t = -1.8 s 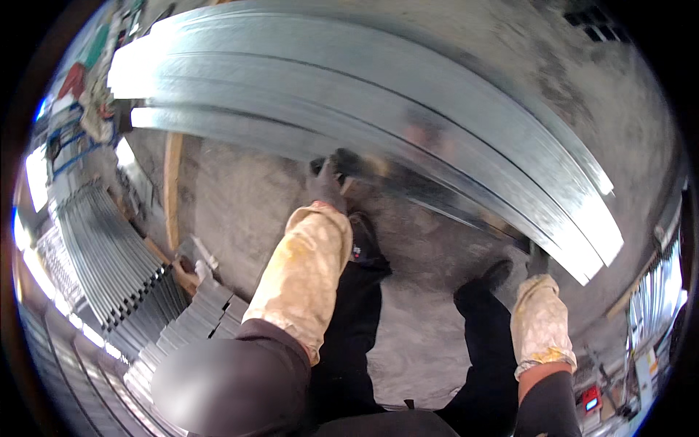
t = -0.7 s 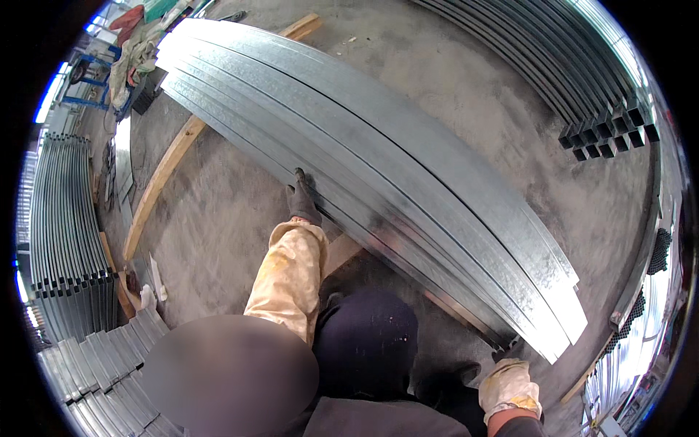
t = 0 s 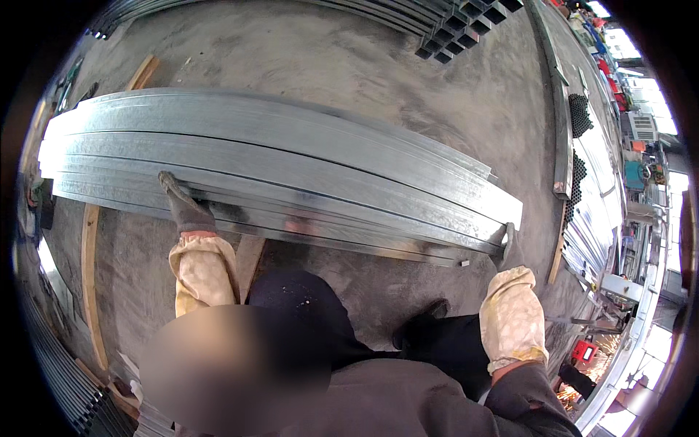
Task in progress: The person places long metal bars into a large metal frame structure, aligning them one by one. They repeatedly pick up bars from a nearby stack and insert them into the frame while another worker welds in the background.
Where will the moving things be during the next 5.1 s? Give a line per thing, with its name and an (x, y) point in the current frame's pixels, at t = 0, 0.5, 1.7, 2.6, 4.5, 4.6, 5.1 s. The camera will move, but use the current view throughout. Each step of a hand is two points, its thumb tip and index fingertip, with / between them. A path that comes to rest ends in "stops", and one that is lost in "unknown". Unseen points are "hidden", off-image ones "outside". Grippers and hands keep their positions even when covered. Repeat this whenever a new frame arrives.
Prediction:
long galvanized metal slat: (278, 175) (291, 188) (238, 241) (326, 233) hidden hidden hidden
long galvanized metal slat: (289, 131) (289, 131) (289, 131) (289, 131) (262, 179) (263, 187) (238, 215)
left hand: (165, 181)/(174, 175) (184, 167)/(188, 159) (183, 224)/(196, 212) (215, 218)/(210, 210) (236, 175)/(241, 167) (233, 185)/(239, 178) (221, 215)/(225, 209)
right hand: (502, 232)/(511, 224) (507, 224)/(500, 229) (488, 260)/(485, 262) (482, 241)/(481, 244) (522, 239)/(523, 235) (518, 240)/(520, 236) (497, 249)/(496, 251)

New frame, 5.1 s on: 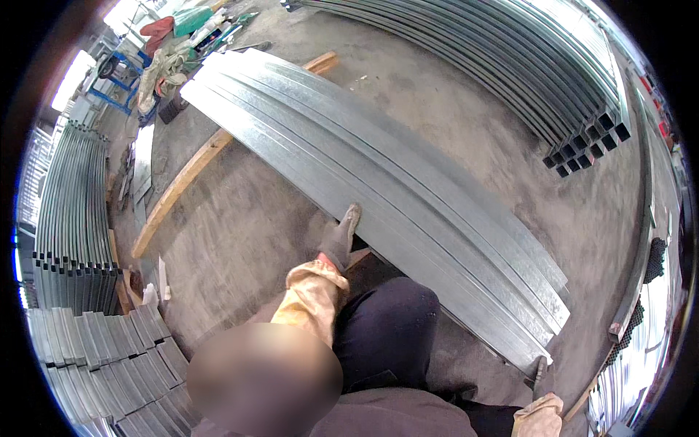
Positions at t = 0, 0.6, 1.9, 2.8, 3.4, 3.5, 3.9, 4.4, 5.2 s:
left hand: (354, 209)/(355, 209) (357, 210)/(334, 221) (338, 182)/(322, 196) (437, 222)/(453, 178) (414, 211)/(414, 174) stops
right hand: (543, 358)/(541, 361) (527, 349)/(527, 356) (568, 290)/(562, 301) (558, 312)/(569, 308) (542, 241)/(546, 235) (539, 238)/(543, 233) (534, 234)/(536, 231) (541, 235)/(543, 229) (507, 305)/(527, 264)

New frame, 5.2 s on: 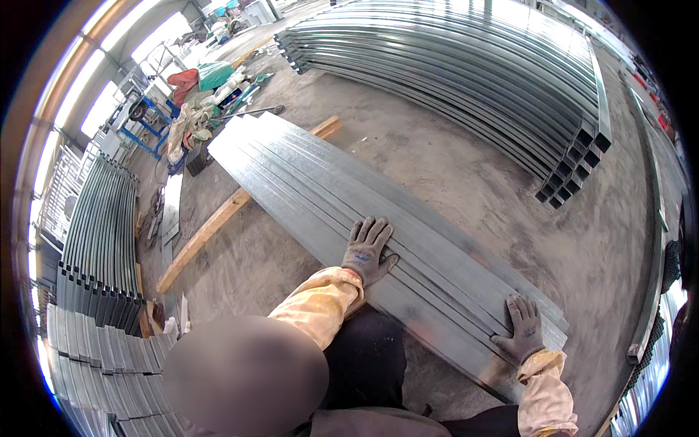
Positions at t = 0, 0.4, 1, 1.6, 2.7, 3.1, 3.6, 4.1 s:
left hand: (395, 258)/(391, 225) (385, 244)/(385, 217) (400, 331)/(420, 310) (379, 380)/(381, 368) unknown
right hand: (494, 342)/(511, 300) (488, 328)/(503, 294) (544, 339)/(559, 322) (535, 398)/(537, 396) unknown

